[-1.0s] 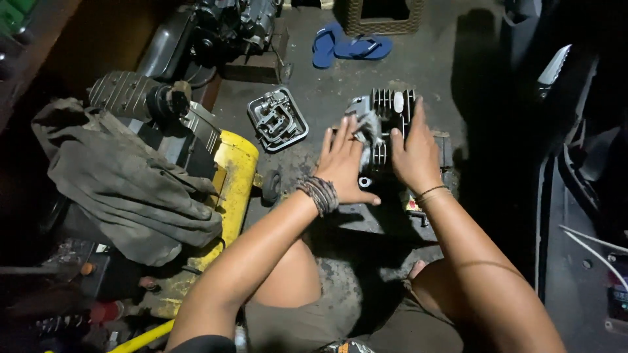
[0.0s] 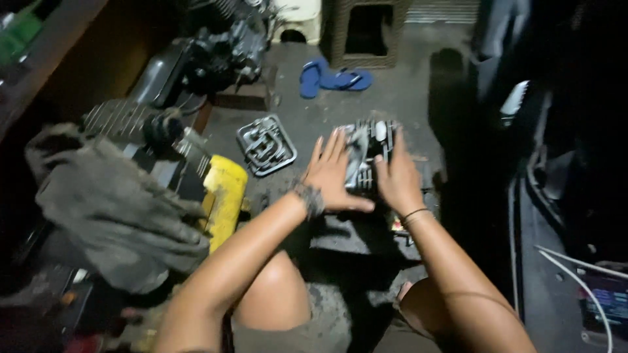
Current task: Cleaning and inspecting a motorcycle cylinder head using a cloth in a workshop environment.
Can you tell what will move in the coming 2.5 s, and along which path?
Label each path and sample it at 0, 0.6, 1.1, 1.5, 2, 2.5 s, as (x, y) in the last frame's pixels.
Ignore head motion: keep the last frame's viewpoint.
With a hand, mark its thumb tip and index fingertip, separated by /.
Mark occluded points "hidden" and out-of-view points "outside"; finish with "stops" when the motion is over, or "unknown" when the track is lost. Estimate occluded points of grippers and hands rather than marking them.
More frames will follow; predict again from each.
small grey-white cloth: (354, 151) (362, 157) (354, 134) (356, 151) (356, 146) (378, 134)
left hand: (374, 208)/(348, 146) (380, 203)/(351, 148) (377, 156)/(344, 122) (378, 198)/(348, 145) (345, 159)/(346, 141) (383, 160)/(377, 132)

